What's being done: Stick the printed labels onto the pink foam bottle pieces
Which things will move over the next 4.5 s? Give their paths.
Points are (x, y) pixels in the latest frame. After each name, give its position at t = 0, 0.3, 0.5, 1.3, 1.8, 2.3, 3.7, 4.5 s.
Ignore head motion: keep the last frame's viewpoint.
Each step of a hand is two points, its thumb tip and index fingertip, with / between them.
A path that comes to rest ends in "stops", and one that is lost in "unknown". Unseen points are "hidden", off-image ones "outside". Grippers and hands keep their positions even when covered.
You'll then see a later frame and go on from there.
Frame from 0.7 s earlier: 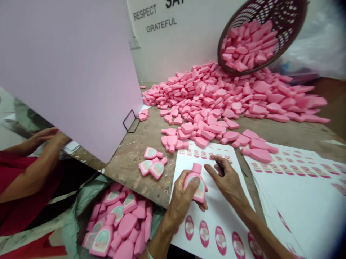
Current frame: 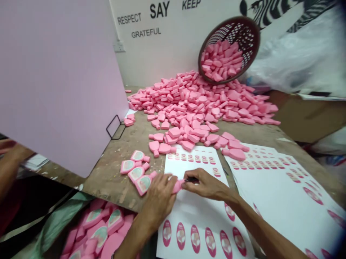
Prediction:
pink foam bottle piece: (175, 186) (186, 187) (196, 196) (205, 200) (206, 193) (202, 194) (201, 210) (204, 211)
black tweezers: (191, 180) (238, 175) (234, 205) (249, 203) (300, 203) outside (223, 208) (230, 216)
white sheet of pink labels: (200, 203) (200, 203) (200, 203) (213, 199) (258, 205) (302, 211) (299, 209) (299, 209)
left hand: (173, 189)/(178, 176) (195, 185)/(193, 188) (204, 192)/(200, 195) (216, 194)/(207, 196) (213, 185)/(209, 191) (208, 189)/(205, 191) (209, 207)/(206, 204) (192, 197)/(205, 200)
right hand: (183, 180)/(189, 187) (228, 174)/(227, 179) (232, 201)/(237, 201) (246, 201)/(242, 204) unknown

